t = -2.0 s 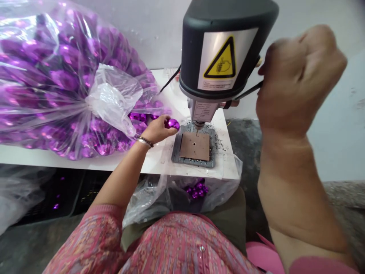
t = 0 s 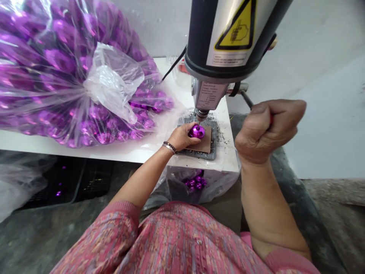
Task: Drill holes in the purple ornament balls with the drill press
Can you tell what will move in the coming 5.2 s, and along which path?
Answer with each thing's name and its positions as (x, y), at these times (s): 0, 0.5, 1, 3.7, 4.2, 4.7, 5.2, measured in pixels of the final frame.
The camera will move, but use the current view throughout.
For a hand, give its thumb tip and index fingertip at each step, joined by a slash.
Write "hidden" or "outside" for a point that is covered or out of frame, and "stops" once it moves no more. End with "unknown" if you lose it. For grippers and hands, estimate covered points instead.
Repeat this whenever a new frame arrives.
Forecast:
drill press lever with red knob: (254, 109) (245, 110) (269, 69) hidden hidden (268, 64) (258, 108)
purple ornament ball: (198, 132) (198, 132) (196, 146) hidden hidden hidden hidden
left hand: (197, 140)/(199, 126) (198, 141)/(200, 126) (196, 155)/(197, 136) (195, 139)/(194, 124) (199, 140)/(198, 123) (201, 139)/(199, 128) (200, 140)/(199, 128)
right hand: (261, 112)/(249, 113) (247, 124)/(242, 123) (309, 1)/(296, 37) unknown

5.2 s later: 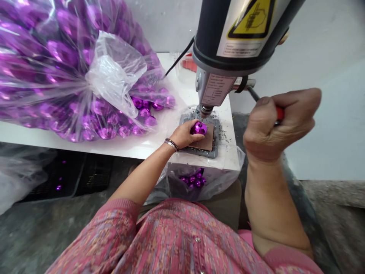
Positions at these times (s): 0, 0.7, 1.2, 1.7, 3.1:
drill press lever with red knob: (265, 105) (273, 78) (273, 71) (273, 64) hidden
purple ornament ball: (200, 129) (200, 128) (187, 173) hidden hidden
purple ornament ball: hidden hidden hidden (161, 114) (93, 166)
left hand: (202, 137)/(201, 125) (203, 137)/(201, 125) (163, 115)/(169, 112) (166, 121)/(162, 109) (86, 164)/(89, 164)
right hand: (264, 103)/(257, 109) (307, 37)/(292, 71) unknown

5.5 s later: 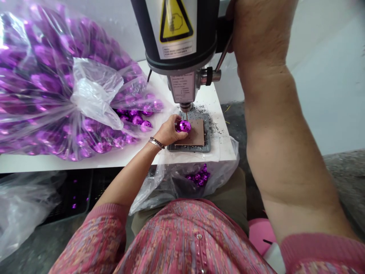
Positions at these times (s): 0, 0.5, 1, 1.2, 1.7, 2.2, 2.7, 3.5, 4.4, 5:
drill press lever with red knob: hidden hidden (234, 74) (229, 94) (225, 96) (222, 94) (226, 95) (228, 84) (226, 97) (226, 85)
left hand: (185, 134)/(182, 120) (189, 135)/(191, 121) (192, 136)/(192, 124) (191, 136)/(192, 123) (192, 136)/(192, 125) (191, 136)/(191, 127) (192, 135)/(191, 127) (193, 136)/(192, 125) (193, 136)/(191, 126) (193, 136)/(192, 124)

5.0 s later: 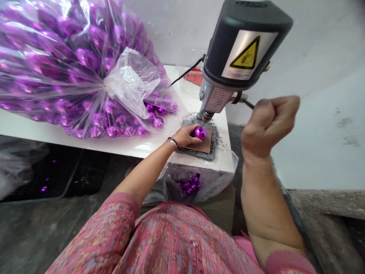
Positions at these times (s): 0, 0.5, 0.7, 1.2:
drill press lever with red knob: (253, 107) (261, 91) (262, 99) (250, 115)
right hand: (269, 98)/(262, 112) (282, 66)/(283, 78) (269, 87)/(272, 99) (244, 114)/(249, 121)

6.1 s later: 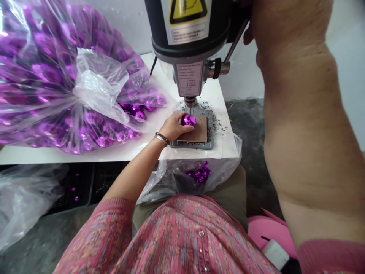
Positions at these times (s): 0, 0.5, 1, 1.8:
drill press lever with red knob: hidden (243, 44) (240, 85) (237, 77)

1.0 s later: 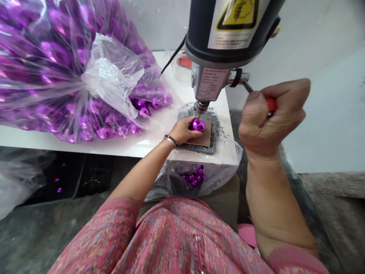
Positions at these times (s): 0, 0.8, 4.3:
drill press lever with red knob: (257, 96) (255, 88) (271, 25)
left hand: (200, 134)/(200, 120) (201, 134)/(201, 121) (172, 133)/(175, 126)
right hand: (260, 92)/(252, 99) (272, 75)/(264, 93) unknown

